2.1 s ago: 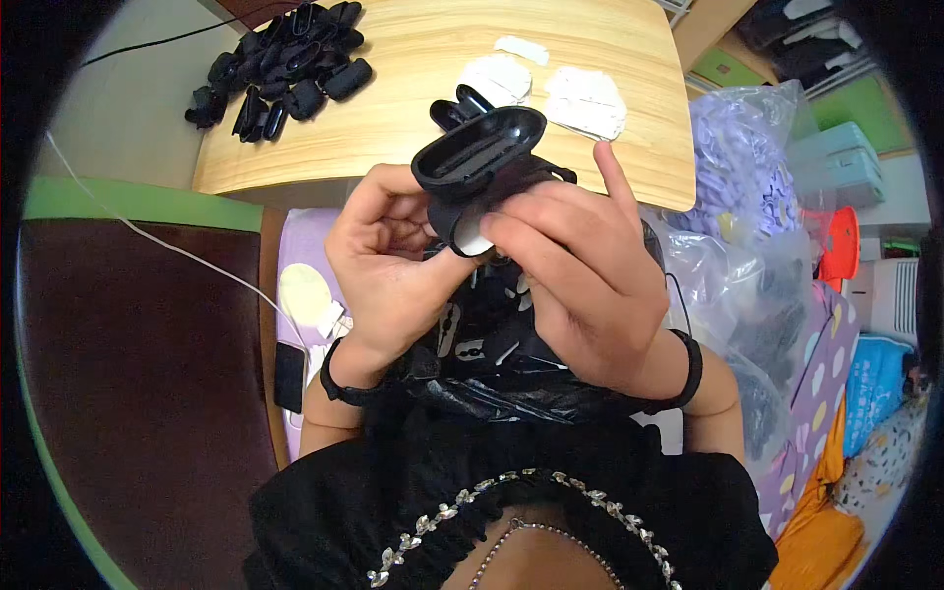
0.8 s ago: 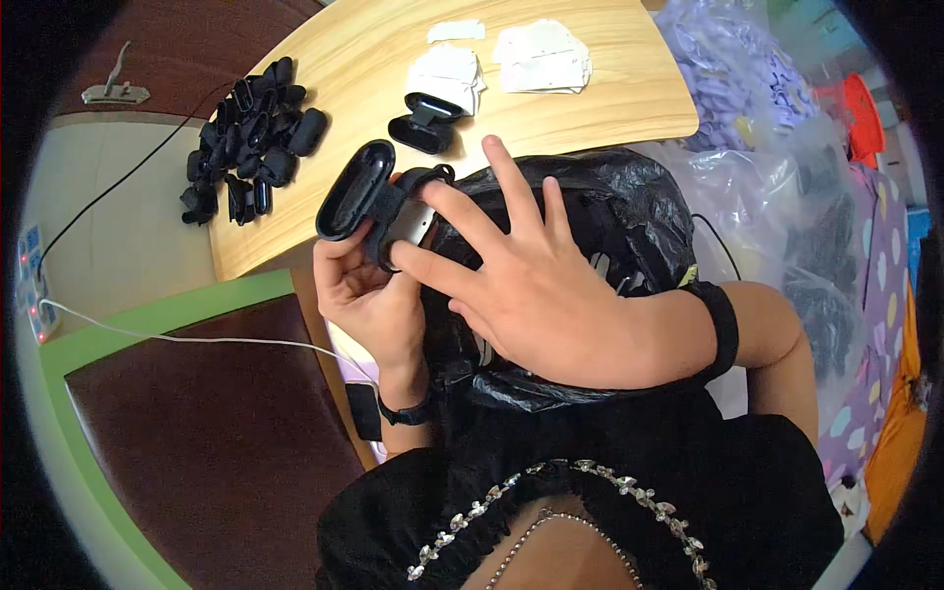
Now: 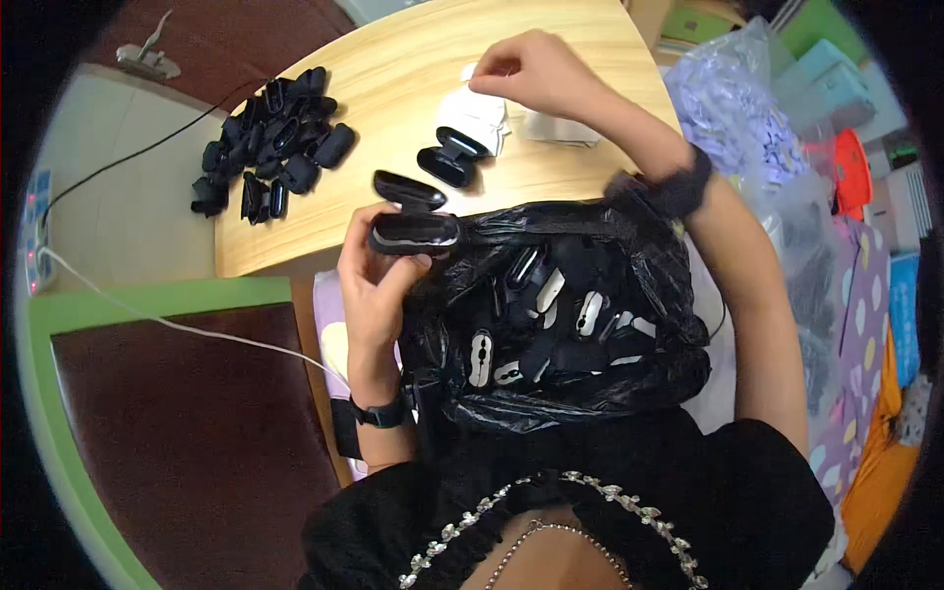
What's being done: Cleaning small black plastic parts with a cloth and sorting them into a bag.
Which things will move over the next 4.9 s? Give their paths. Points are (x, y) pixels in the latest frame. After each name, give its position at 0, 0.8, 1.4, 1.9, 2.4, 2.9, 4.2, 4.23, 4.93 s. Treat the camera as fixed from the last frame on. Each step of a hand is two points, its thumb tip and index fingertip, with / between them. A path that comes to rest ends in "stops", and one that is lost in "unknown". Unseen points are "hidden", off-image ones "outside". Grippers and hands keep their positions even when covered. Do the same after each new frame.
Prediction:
black earbud case cover: (413, 221) (443, 225) (465, 227) (494, 280) (493, 277) (487, 263) hidden hidden hidden
white notched liner: hidden (506, 85) (557, 397) (513, 301) (501, 309) (500, 277) hidden hidden hidden
white notched liner: hidden hidden (480, 316) (480, 350) (475, 340) (464, 333) (464, 316) (463, 315) (576, 213)
left hand: (424, 255)/(407, 209) (392, 192)/(449, 217) (406, 199)/(457, 240) (474, 222)/(524, 223) (477, 224)/(517, 236) (465, 226)/(506, 230) (386, 209)/(456, 219) (388, 209)/(458, 217) (445, 165)/(413, 139)
right hand: (472, 91)/(479, 83) (510, 74)/(514, 76) (586, 381)/(565, 354) (568, 329)/(523, 309) (554, 313)/(517, 287) (544, 319)/(486, 311) (488, 339)/(468, 317) (488, 336)/(469, 317) (594, 191)/(576, 200)

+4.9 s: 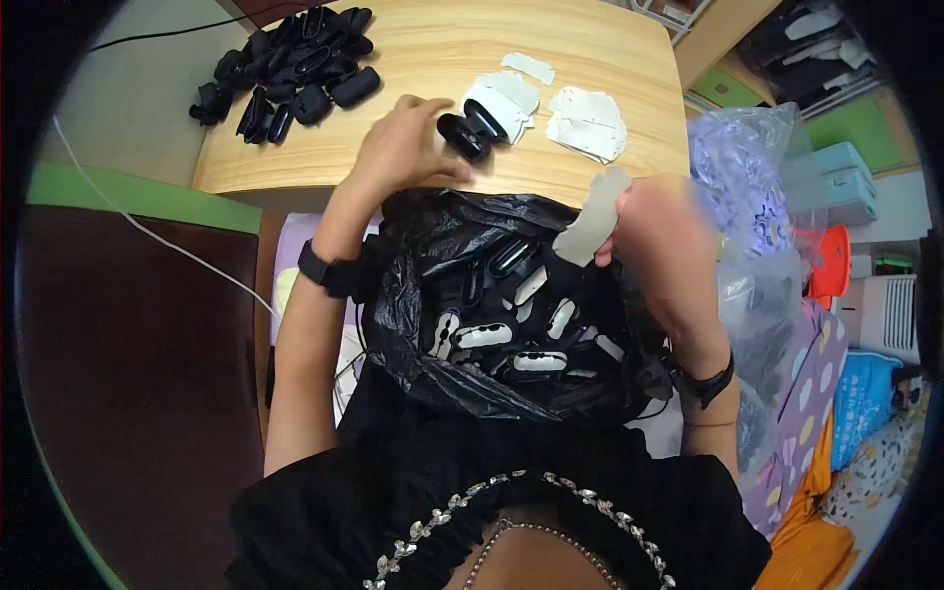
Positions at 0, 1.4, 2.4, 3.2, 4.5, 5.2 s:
black earbud case cover: (472, 130) (517, 265) (506, 257) (513, 214) (523, 223) (555, 195)
white notched liner: (592, 217) (512, 294) (522, 268) (529, 221) (522, 229) (557, 206)
white notched liner: hidden hidden hidden hidden (578, 104) (663, 140)
left hand: (466, 137)/(443, 102) (536, 201)/(565, 246) (524, 221)/(544, 233) (520, 158)/(546, 189) (526, 246)/(530, 207) (583, 238)/(583, 179)
right hand: (616, 202)/(595, 205) (552, 312)/(535, 295) (530, 320)/(515, 281) (540, 276)/(510, 238) (593, 123)/(593, 114) (675, 161)/(674, 126)

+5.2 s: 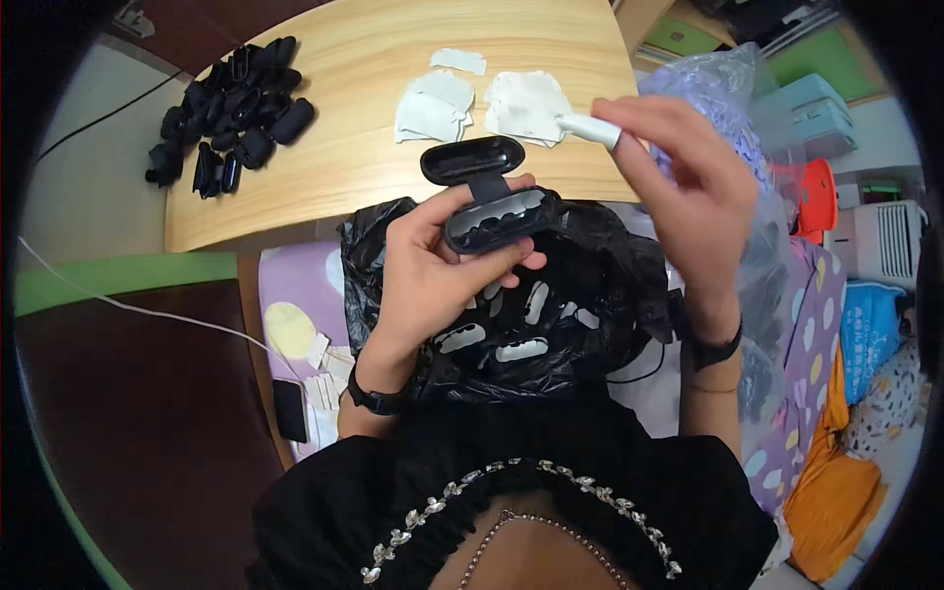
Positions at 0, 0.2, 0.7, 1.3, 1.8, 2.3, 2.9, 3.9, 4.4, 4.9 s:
black earbud case cover: (493, 204) (467, 216) (473, 246) (503, 288) hidden hidden hidden hidden hidden hidden
black earbud case cover: (292, 121) (292, 121) (292, 121) (292, 121) (292, 121) (296, 120) (471, 311) (497, 312) (468, 316) (464, 308)
white notched liner: (590, 130) (519, 253) (478, 302) hidden hidden hidden hidden hidden hidden hidden
white notched liner: hidden hidden hidden hidden (404, 328) (478, 266) (467, 244) (609, 110) (471, 342) (459, 337)
left hand: (526, 246)/(518, 182) (527, 262)/(516, 189) (511, 280)/(512, 223) (481, 297)/(485, 266) (380, 212)/(426, 206) (312, 129)/(283, 107) (456, 247)/(488, 233) (464, 309)/(502, 282) (454, 266)/(512, 265) (456, 264)/(510, 275)
right hand: (607, 149)/(599, 111) (584, 265)/(561, 239) (532, 323)/(498, 292) (529, 322)/(506, 294) (435, 350)/(422, 323) (495, 255)/(481, 248) (480, 212)/(474, 192) (628, 135)/(629, 112) (512, 360)/(492, 346) (494, 361)/(477, 337)

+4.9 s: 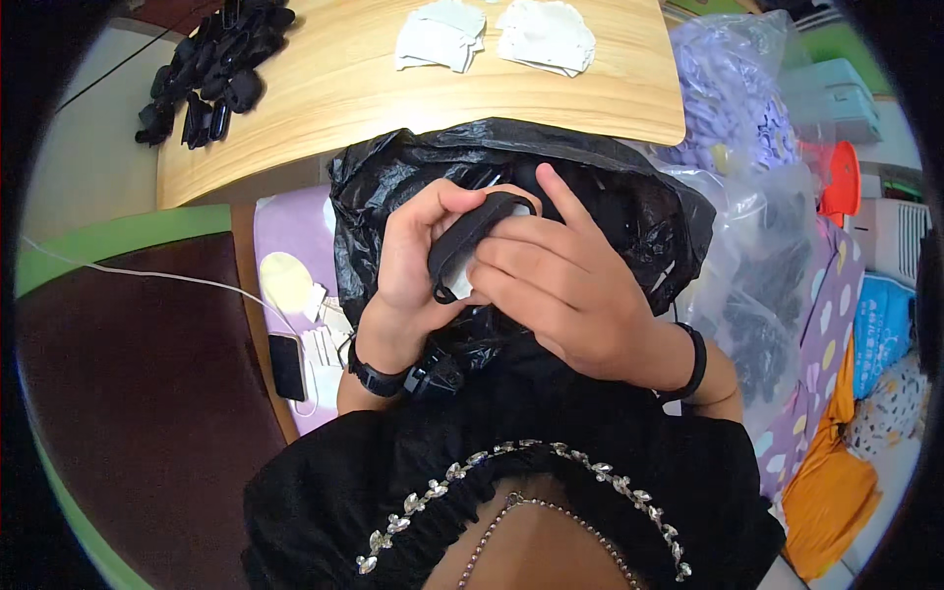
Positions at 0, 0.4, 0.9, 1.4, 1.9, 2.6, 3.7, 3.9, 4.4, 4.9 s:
black earbud case cover: (469, 240) (463, 229) (509, 185) (498, 168) (492, 141) (475, 193) hidden hidden hidden hidden
pile of black earbud case covers: (215, 71) (215, 71) (215, 71) (215, 71) (215, 71) (215, 71) (215, 71) (215, 71) (229, 55) (283, 34)
white notched liner: (463, 276) (505, 208) (502, 185) (493, 179) hidden hidden hidden hidden hidden hidden
white notched liner: hidden hidden hidden (541, 42) (515, 204) (495, 222) hidden hidden hidden hidden
left hand: (461, 190)/(527, 205) (451, 183)/(513, 188) (475, 210)/(483, 169) (496, 219)/(471, 154) (505, 219)/(464, 160) (486, 245)/(460, 194) (231, 277)/(212, 155) (221, 136)/(160, 100) (284, 77)/(233, 68) (372, 51)/(301, 37)
right hand: (505, 307)/(485, 276) (490, 287)/(474, 256) (559, 62)/(553, 38) (563, 50)/(560, 42) (566, 247)/(544, 207) (524, 266)/(485, 230) (558, 269)/(546, 231) (347, 126)/(304, 66) (257, 43)/(248, 4) (337, 30)/(332, 10)

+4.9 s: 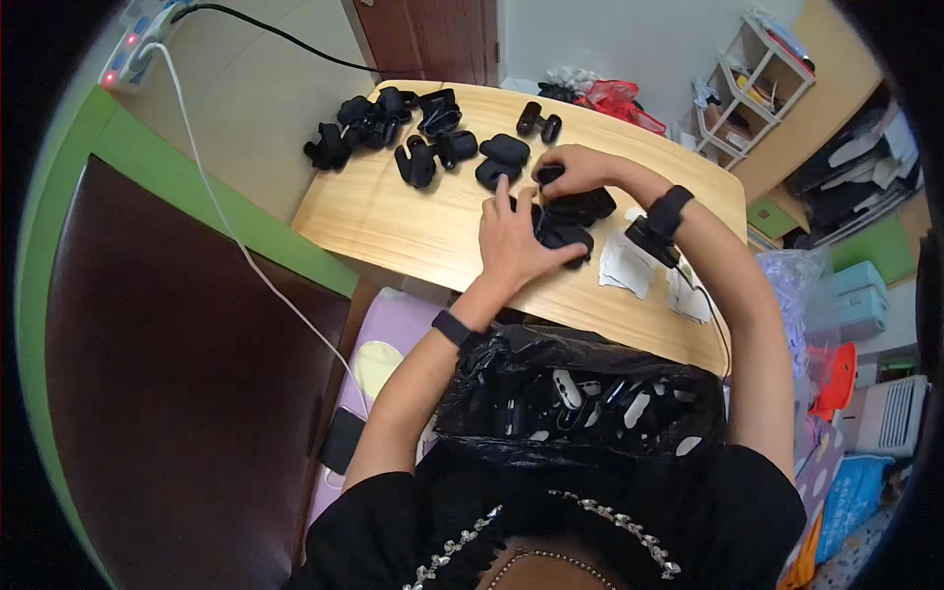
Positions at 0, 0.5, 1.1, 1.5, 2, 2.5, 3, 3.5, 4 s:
pile of black earbud case covers: (509, 174) (450, 162) (461, 167) (525, 196) (510, 193) (513, 190) (535, 192) (541, 202) (510, 188)
black earbud case cover: hidden hidden hidden (453, 101) (453, 101) (453, 101) (540, 123) (678, 188) (737, 240)
left hand: (575, 244)/(526, 191) (391, 148)/(336, 119) (431, 169)/(404, 141) (470, 173)/(460, 138) (438, 115)/(430, 109) (460, 108)/(463, 105) (497, 379)/(443, 272) (613, 272)/(627, 240) (598, 247)/(602, 224)
right hand: (545, 198)/(538, 169) (403, 140)/(403, 113) (402, 147)/(387, 124) (474, 153)/(466, 142) (537, 121)/(536, 101) (528, 133)/(518, 113) (552, 135)/(532, 120) (678, 195)/(669, 173) (638, 232)/(636, 227)

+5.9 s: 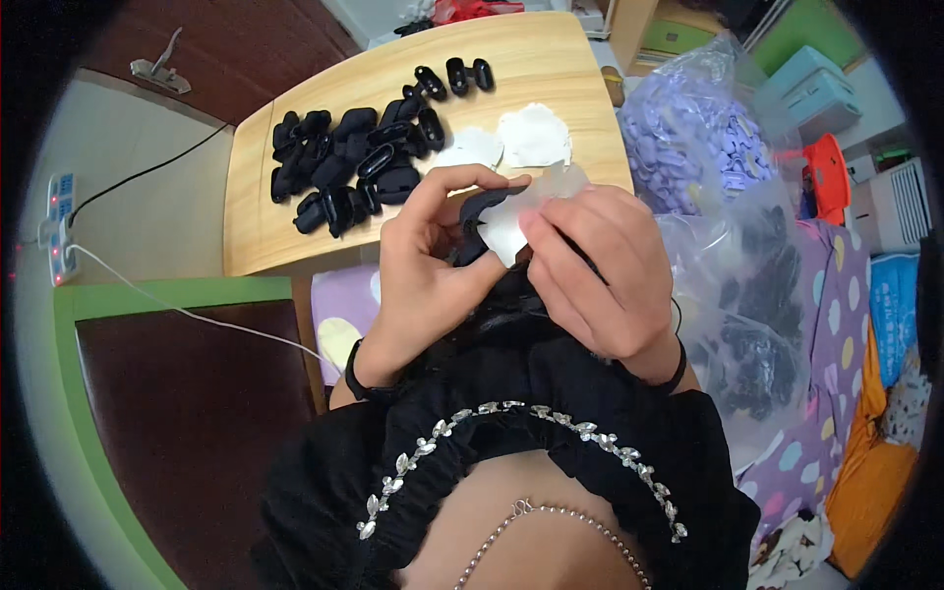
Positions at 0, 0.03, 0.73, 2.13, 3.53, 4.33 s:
black earbud case cover: (481, 221) (476, 221) (471, 188) (469, 195) (442, 241) (432, 224)
white notched liner: (522, 215) (512, 224) (491, 197) hidden hidden hidden
white notched liner: hidden hidden hidden (494, 203) (457, 241) (431, 221)
left hand: (517, 242)/(496, 144) (516, 243)/(494, 147) (494, 209)/(474, 152) (464, 171)/(507, 176) (437, 238)/(460, 215) (443, 247)/(434, 205)
right hand: (548, 254)/(538, 224) (544, 257)/(532, 227) (500, 252)/(479, 214) (525, 231)/(510, 208) (488, 210)/(477, 190) (464, 171)/(466, 165)

